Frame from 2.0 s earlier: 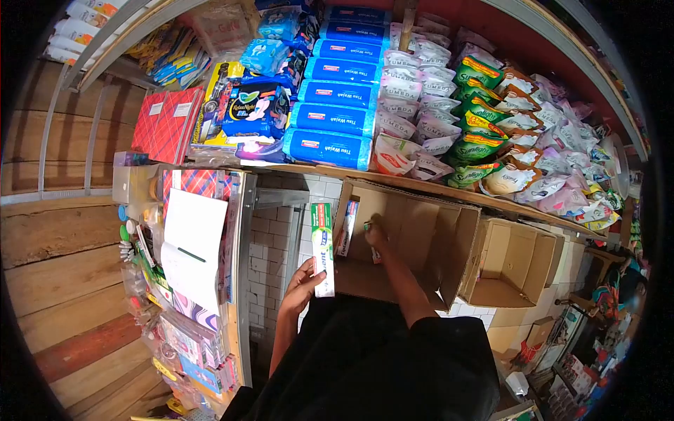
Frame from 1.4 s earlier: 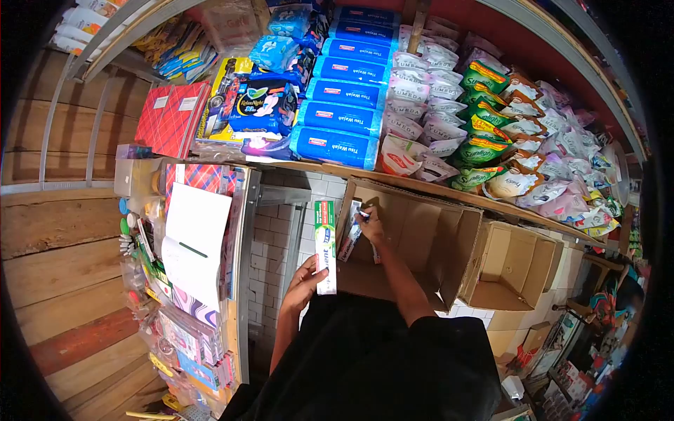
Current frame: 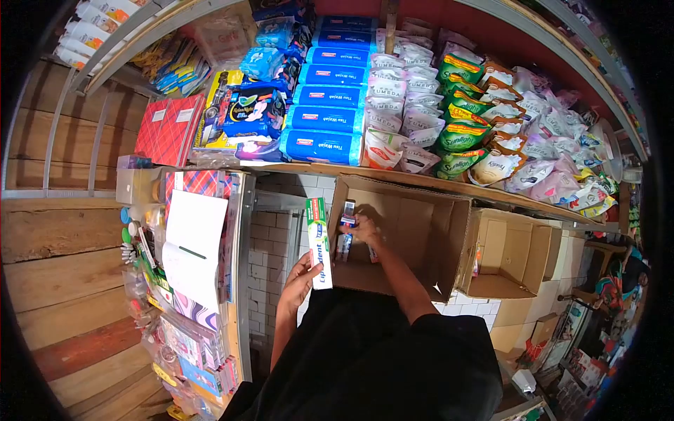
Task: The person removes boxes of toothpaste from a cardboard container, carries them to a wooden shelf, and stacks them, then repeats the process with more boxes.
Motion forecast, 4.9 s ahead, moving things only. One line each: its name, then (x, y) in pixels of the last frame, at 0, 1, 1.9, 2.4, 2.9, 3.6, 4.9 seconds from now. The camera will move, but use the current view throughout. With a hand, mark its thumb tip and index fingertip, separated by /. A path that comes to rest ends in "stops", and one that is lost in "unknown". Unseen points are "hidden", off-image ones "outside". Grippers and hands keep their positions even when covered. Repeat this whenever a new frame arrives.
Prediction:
large green-and-white Ciptadent toothpaste box: (319, 243) (320, 251) (315, 313) (287, 375) outside outside outside
blue-and-white Ciptadent toothpaste box: (345, 232) (365, 249) (342, 297) (306, 355) (302, 415) outside outside
left hand: (321, 267)/(322, 252) (316, 275)/(318, 256) (326, 331)/(322, 311) (320, 385)/(302, 367) outside/(305, 420) outside outside
right hand: (340, 231)/(349, 221) (369, 237)/(365, 238) (339, 290)/(334, 287) (295, 356)/(293, 352) outside/(284, 414) outside outside

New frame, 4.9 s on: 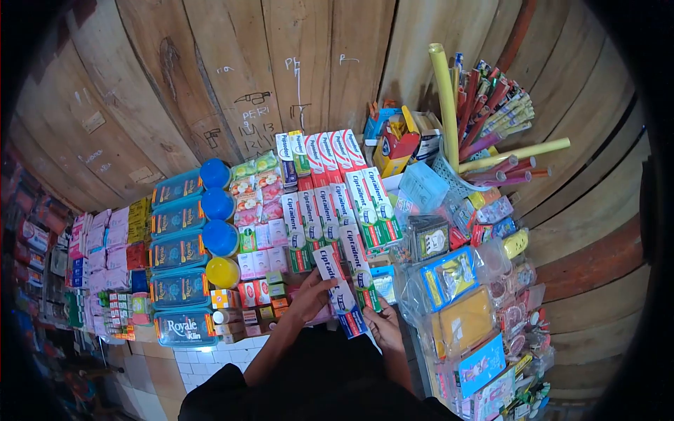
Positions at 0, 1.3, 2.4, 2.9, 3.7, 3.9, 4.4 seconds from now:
large green-and-white Ciptadent toothpaste box: (359, 268) (348, 217) stops
blue-and-white Ciptadent toothpaste box: (339, 292) (337, 284) (343, 279) (338, 256) (329, 222) (329, 218) (333, 216)
left hand: (334, 282)/(335, 266) (333, 272)/(335, 257) (335, 265)/(325, 252) (331, 276)/(326, 257) (329, 274)/(325, 256) (330, 273)/(325, 255) (332, 278)/(326, 261)
right hand: (367, 309)/(369, 296) (360, 263)/(360, 247) (355, 324)/(352, 286) (351, 297)/(352, 270) (340, 261)/(342, 245) stops

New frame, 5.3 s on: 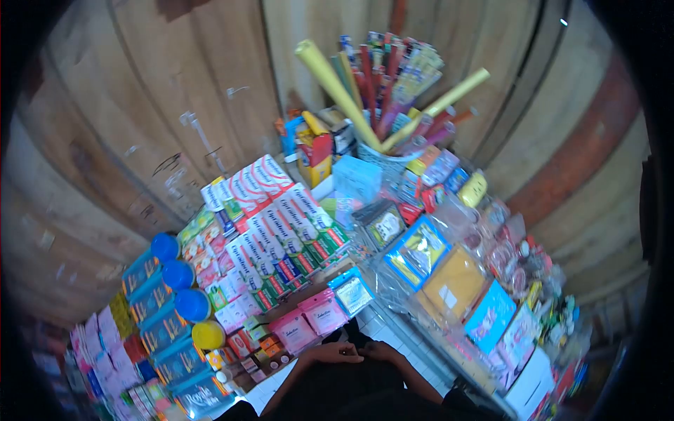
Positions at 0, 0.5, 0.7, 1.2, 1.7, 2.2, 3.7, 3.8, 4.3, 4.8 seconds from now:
left hand: (361, 360)/(354, 362) (343, 387)/(333, 381) (342, 395)/(332, 386) (377, 409)/(372, 396) (412, 408)/(415, 403) outside outside outside outside outside
right hand: (358, 351)/(364, 353) (367, 384)/(368, 386) (364, 410)/(363, 411) outside outside outside outside outside outside outside

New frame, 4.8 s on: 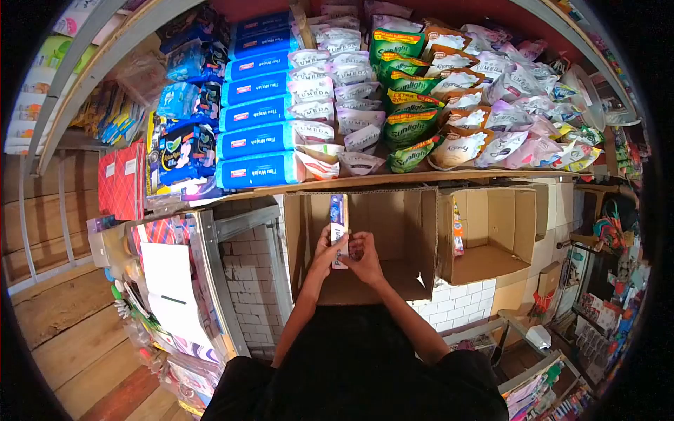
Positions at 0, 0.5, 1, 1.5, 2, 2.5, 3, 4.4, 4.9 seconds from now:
white-and-blue Pepsodent toothpaste box: (339, 232) (318, 234) (317, 246) (322, 244) (320, 251) (304, 271) (312, 315) outside outside
small green-and-red Ciptadent toothpaste box: (344, 243) (344, 243) (343, 239) (343, 232) (329, 264) (307, 297) (311, 344) outside outside
left hand: (342, 233)/(339, 225) (324, 240)/(316, 226) (321, 250)/(312, 235) (323, 253)/(317, 238) (320, 279)/(311, 250) (308, 306)/(292, 277) (324, 350)/(297, 328) outside outside
right hand: (344, 257)/(353, 240) (352, 243)/(355, 238) (342, 246)/(350, 233) (340, 239)/(346, 232) (325, 273)/(334, 261) (312, 283)/(317, 255) (302, 332)/(289, 310) outside outside

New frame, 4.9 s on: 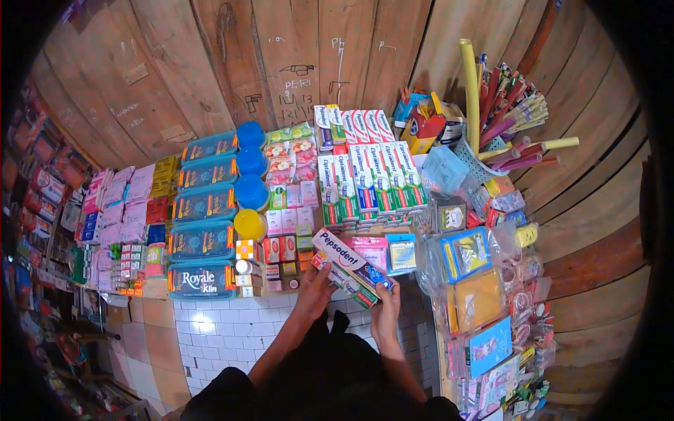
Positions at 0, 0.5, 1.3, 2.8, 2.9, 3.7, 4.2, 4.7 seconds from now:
white-and-blue Pepsodent toothpaste box: (352, 259) (358, 224) (353, 211) (355, 117) (355, 118) (349, 121) stops
small green-and-red Ciptadent toothpaste box: (344, 279) (340, 247) (336, 230) (338, 189) (337, 192) (333, 201) (338, 207) (353, 201)
left hand: (326, 265)/(327, 255) (327, 227)/(332, 222) (327, 204)/(333, 202) (327, 164)/(336, 163) (325, 166)/(335, 165) (321, 175)/(332, 175) (325, 183)/(322, 173) (344, 199)/(341, 192)
right hand: (381, 285)/(383, 276) (366, 260)/(374, 247) (355, 254)/(362, 232) (358, 122)/(358, 124) (358, 122)/(356, 123) (356, 133)/(351, 130) (355, 202)/(348, 178) (358, 234)/(358, 210)

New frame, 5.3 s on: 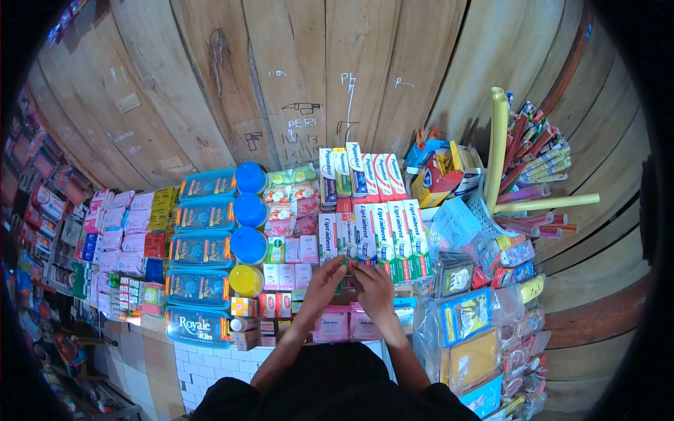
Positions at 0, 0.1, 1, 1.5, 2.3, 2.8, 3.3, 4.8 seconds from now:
left hand: (343, 269)/(343, 258) (343, 268)/(344, 256) (350, 324)/(355, 324) (337, 397)/(338, 392) (294, 406)/(297, 392) outside/(308, 417) outside outside
right hand: (357, 279)/(353, 268) (355, 276)/(352, 265) (362, 327)/(363, 329) (350, 401)/(346, 404) outside (226, 420)/(225, 415) outside/(243, 420) outside

